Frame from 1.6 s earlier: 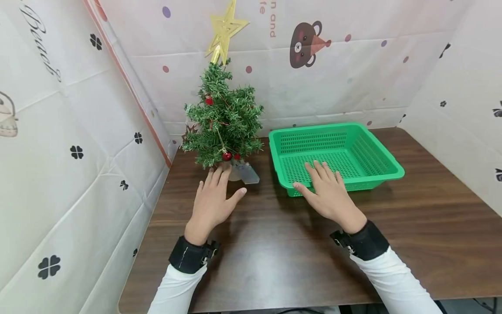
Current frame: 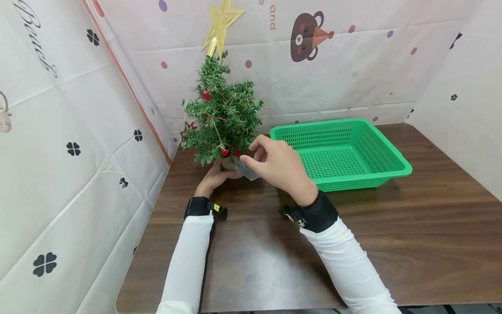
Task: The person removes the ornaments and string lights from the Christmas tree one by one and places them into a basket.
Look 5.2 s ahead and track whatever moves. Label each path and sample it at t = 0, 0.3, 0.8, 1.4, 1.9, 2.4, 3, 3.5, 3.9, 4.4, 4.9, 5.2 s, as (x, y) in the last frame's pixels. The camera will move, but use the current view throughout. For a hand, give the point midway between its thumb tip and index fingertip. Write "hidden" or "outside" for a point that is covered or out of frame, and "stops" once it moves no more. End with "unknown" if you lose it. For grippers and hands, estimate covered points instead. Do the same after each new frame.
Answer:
gold star tree topper: (222, 19) (222, 19) (222, 19) (221, 18) (230, 11) (276, 22) (306, 107) (302, 148) (300, 167) (290, 172) stops
right hand: (248, 155) (241, 152) (237, 89) (219, 46) (234, 35) (277, 50) (319, 118) (316, 153) (320, 170) (318, 170) (279, 148) (242, 145)

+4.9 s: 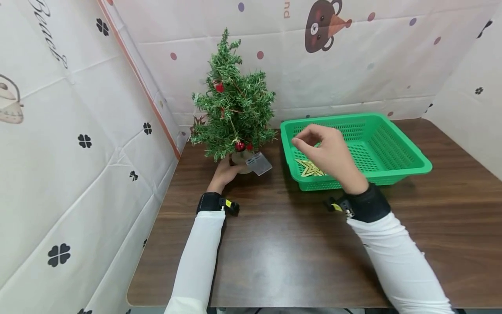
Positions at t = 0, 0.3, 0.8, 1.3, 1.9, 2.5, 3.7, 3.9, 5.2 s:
red ball ornament: (240, 147) (240, 147) (239, 146) (239, 146) (244, 138) (258, 135) hidden hidden hidden
right hand: (296, 141) (259, 138) (239, 129) (236, 129) (239, 118) (246, 112) (307, 127) (312, 135) (319, 175)

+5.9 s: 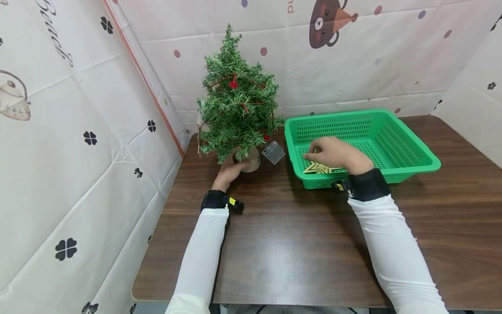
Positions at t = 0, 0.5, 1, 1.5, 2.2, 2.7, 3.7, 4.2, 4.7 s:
small Christmas tree: (238, 105) (238, 105) (237, 105) (239, 105) (239, 104) (241, 104) (244, 105) (248, 104) (240, 104)
left hand: (247, 153) (248, 153) (247, 152) (251, 155) (247, 154) (244, 157) (246, 151) (235, 141) (246, 151)
right hand: (308, 159) (302, 147) (303, 144) (300, 148) (300, 147) (291, 150) (287, 148) (278, 144) (255, 133)

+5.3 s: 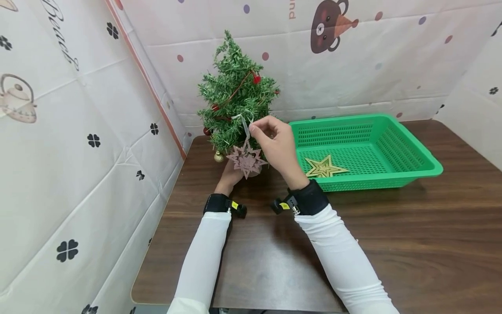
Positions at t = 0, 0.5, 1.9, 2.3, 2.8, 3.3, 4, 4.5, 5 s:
pink glitter star ornament: (247, 160) (245, 151) (312, 153) (320, 155) (319, 159) (330, 163) (321, 173) stops
right hand: (251, 127) (256, 118) (331, 112) (333, 121) (337, 127) (344, 145) (331, 153) (303, 143) (261, 163)

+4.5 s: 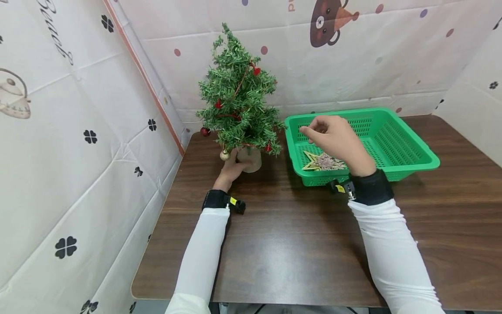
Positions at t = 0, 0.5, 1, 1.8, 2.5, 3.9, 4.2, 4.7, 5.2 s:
gold ball ornament: (224, 155) (224, 155) (224, 155) (234, 159) (248, 143) hidden hidden hidden hidden
right hand: (307, 134) (267, 157) (246, 162) (237, 160) (252, 145) (319, 169) (317, 171) (315, 169) (310, 168)

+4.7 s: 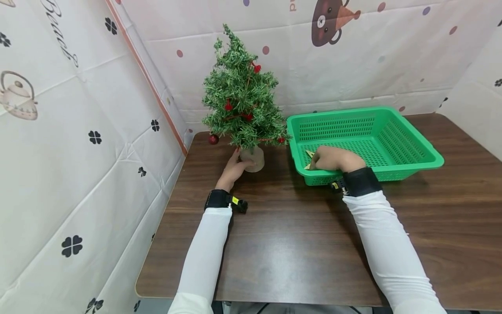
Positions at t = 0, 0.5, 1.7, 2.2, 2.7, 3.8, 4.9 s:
red ball ornament: (213, 139) (213, 139) (213, 139) (213, 139) (239, 150) (240, 129) (290, 132)
right hand: (317, 168) (312, 167) (270, 169) (242, 160) (239, 153) (260, 131) (307, 137)

